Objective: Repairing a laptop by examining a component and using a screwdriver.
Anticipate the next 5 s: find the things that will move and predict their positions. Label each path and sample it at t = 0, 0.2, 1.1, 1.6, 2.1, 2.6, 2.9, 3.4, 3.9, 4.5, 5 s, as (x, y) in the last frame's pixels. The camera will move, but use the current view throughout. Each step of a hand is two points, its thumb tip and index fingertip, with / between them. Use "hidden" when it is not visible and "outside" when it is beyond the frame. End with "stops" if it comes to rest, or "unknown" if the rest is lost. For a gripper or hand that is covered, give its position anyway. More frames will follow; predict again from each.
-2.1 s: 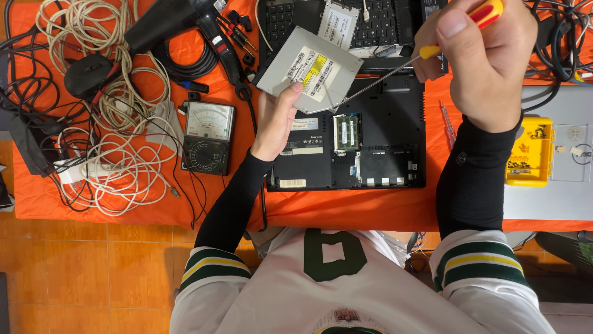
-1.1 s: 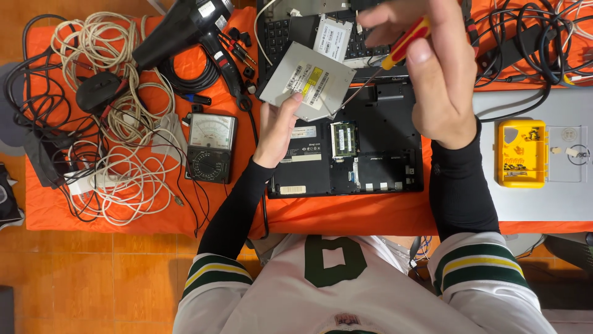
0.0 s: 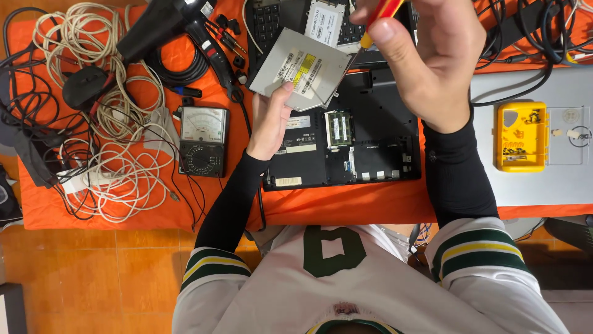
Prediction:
long screwdriver with yellow and red handle: (366, 42) (367, 43) (369, 51) (370, 49) (369, 54) (368, 56) (366, 58) (370, 54) (362, 56) (369, 53) (373, 51)
right hand: (384, 27)/(384, 2) (385, 32)/(386, 3) (368, 50)/(384, 12) (371, 47)/(383, 11) (366, 51)/(381, 17) (375, 49)/(376, 13) (376, 49)/(374, 16) (373, 47)/(377, 9) (370, 55)/(372, 20) (364, 51)/(373, 11) (373, 51)/(380, 9)

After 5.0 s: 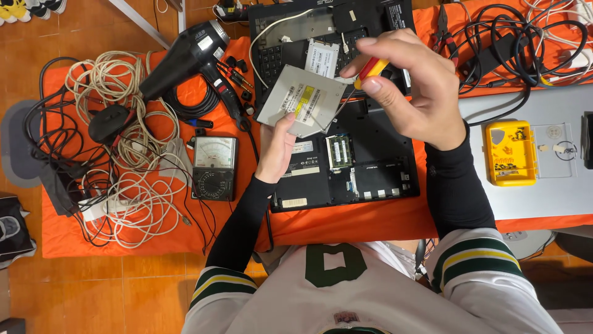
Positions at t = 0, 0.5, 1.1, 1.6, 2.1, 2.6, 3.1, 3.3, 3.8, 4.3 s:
silver laptop optical drive: (302, 101) (295, 95) (292, 93) (300, 92) (298, 97) (302, 98) stops
long screwdriver with yellow and red handle: (359, 83) (356, 89) hidden hidden outside outside stops
left hand: (290, 116)/(293, 97) (261, 111)/(281, 93) (246, 105)/(278, 82) (262, 102)/(289, 81) (263, 106)/(286, 82) (267, 106)/(289, 83) stops
right hand: (359, 84)/(362, 52) (358, 87)/(361, 42) (503, 47)/(499, 37) outside outside outside outside outside outside outside

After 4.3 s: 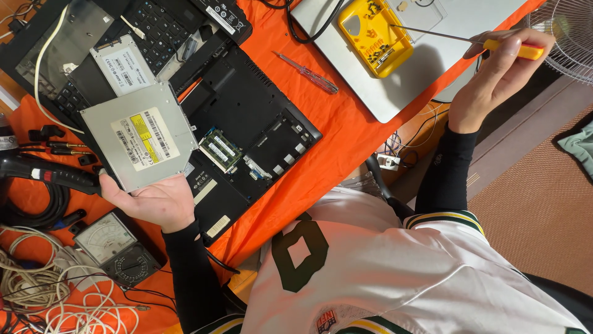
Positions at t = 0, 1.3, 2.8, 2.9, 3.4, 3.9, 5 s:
silver laptop optical drive: (139, 136) (140, 141) (137, 139) (137, 139) (134, 139) (129, 142) (125, 149)
long screwdriver with yellow and red handle: (488, 44) (252, 48) (171, 108) (170, 109) (176, 96) (217, 107) (238, 112)
left hand: (100, 180)/(113, 133) (158, 173)/(147, 148) (164, 169)/(162, 148) (164, 169)/(163, 149) (154, 169)/(150, 146) (148, 176)/(146, 146) (146, 178)/(149, 151)
right hand: (513, 45)/(509, 38) (283, 46)/(260, 38) (163, 98)/(173, 73) (162, 99)/(171, 73) (179, 95)/(180, 72) (224, 117)/(231, 95) (247, 114)/(250, 105)

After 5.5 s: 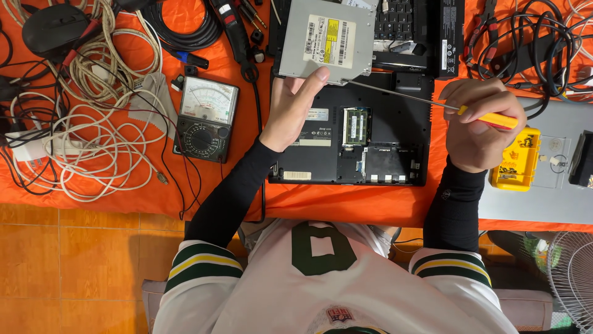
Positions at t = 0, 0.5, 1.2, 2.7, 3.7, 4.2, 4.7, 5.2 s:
silver laptop optical drive: (328, 41) (328, 41) (328, 39) (316, 35) stops
long screwdriver with yellow and red handle: (461, 110) (459, 114) (458, 118) (472, 86) (460, 101) (462, 104) stops
left hand: (323, 76)/(328, 58) (322, 76)/(326, 55) (328, 84)/(326, 54) (296, 67)/(309, 39) (295, 66)/(309, 42) stops
right hand: (476, 123)/(469, 117) (470, 129)/(466, 122) (466, 138)/(458, 130) (481, 88)/(493, 84) (466, 106)/(465, 101) (466, 113)/(467, 106) (465, 118)/(463, 109) (468, 122)/(464, 113)

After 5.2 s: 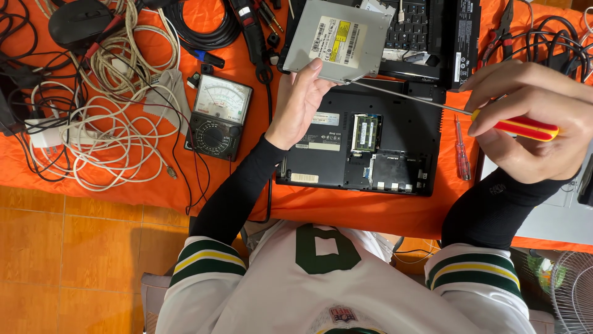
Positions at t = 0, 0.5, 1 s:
left hand: (314, 66)/(329, 47) (318, 67)/(333, 47) (327, 74)/(332, 51)

